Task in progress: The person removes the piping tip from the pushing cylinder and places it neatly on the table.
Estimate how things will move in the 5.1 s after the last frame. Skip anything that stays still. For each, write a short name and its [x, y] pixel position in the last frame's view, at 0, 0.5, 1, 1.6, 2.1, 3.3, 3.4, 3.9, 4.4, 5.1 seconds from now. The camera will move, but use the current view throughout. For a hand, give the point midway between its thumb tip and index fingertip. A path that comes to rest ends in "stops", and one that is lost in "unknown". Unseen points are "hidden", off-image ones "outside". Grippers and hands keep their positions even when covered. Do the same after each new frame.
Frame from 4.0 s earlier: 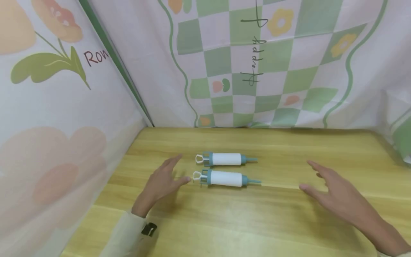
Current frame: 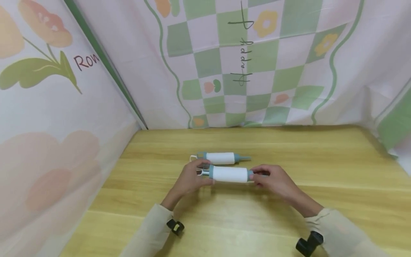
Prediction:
white and teal piping cylinder: [229, 174] [238, 175] [242, 178] [238, 179] [235, 175] [235, 178] stops
long teal piping tip: [262, 176] [274, 177] [277, 178] [273, 179] [272, 175] [271, 177] [271, 177] [272, 178] stops
teal screw ring: [250, 175] [261, 176] [265, 179] [261, 179] [259, 175] [258, 177] stops
left hand: [222, 173] [229, 174] [232, 177] [231, 178] [228, 175] [227, 175] stops
right hand: [258, 173] [269, 174] [271, 175] [268, 178] [267, 170] [268, 176] [268, 175] [267, 176] [268, 175] [268, 173]

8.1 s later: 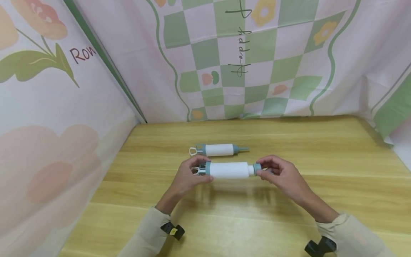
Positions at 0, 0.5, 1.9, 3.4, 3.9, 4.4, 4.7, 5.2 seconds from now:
white and teal piping cylinder: [229, 170] [226, 170] [223, 180] [210, 179] stops
left hand: [220, 170] [218, 170] [218, 180] [233, 169] [244, 170] [253, 172] [258, 174] [262, 175]

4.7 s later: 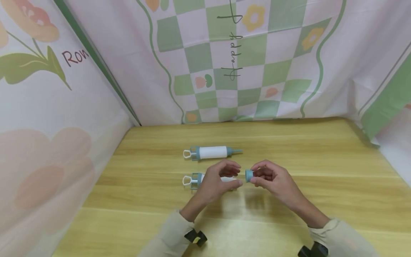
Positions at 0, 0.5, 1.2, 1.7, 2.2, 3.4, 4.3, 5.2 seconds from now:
long teal piping tip: hidden hidden [252, 177] [254, 179] [253, 178] [243, 178] [244, 177] [246, 177]
teal screw ring: [249, 176] [248, 176] [245, 174] [245, 177] [247, 177] [248, 179] [250, 178] [264, 179]
right hand: [260, 174] [258, 176] [263, 175] [269, 181] [265, 179] [262, 177] [259, 178] [275, 179]

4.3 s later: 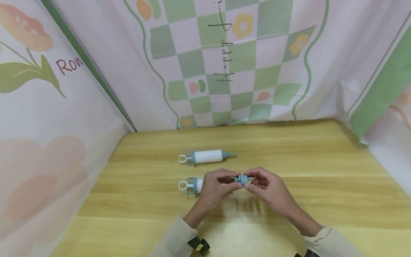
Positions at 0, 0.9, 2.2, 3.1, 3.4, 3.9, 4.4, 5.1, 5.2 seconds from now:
long teal piping tip: [238, 179] [240, 179] [255, 180] [264, 182] [269, 187] stops
teal screw ring: [244, 179] [258, 181] [284, 177] [288, 183] [288, 183] [288, 186] stops
left hand: [250, 180] [246, 180] [259, 185] [268, 186] [271, 189] [270, 187] [273, 188] [267, 180] [266, 180]
right hand: [253, 180] [268, 180] [292, 175] [294, 183] [294, 182] [294, 186] [292, 183] [287, 175] [285, 174]

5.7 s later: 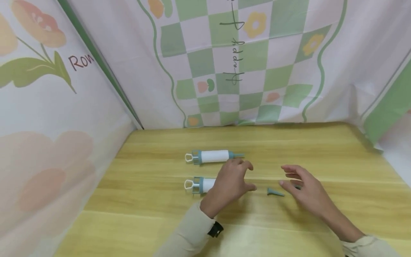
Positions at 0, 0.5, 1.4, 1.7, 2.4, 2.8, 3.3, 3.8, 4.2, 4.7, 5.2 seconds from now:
white and teal piping cylinder: [215, 156] [215, 156] [215, 156] [215, 156] [215, 156] [215, 156] [215, 156] [214, 156] [215, 155] [219, 150] [230, 154]
left hand: [262, 180] [249, 172] [212, 160] [202, 157] [199, 156] [203, 154] [206, 155] [208, 157] [208, 156] [211, 150] [221, 151]
right hand: [289, 173] [280, 170] [278, 158] [273, 156] [259, 151] [251, 151] [243, 151] [239, 154] [239, 152] [244, 149] [259, 153]

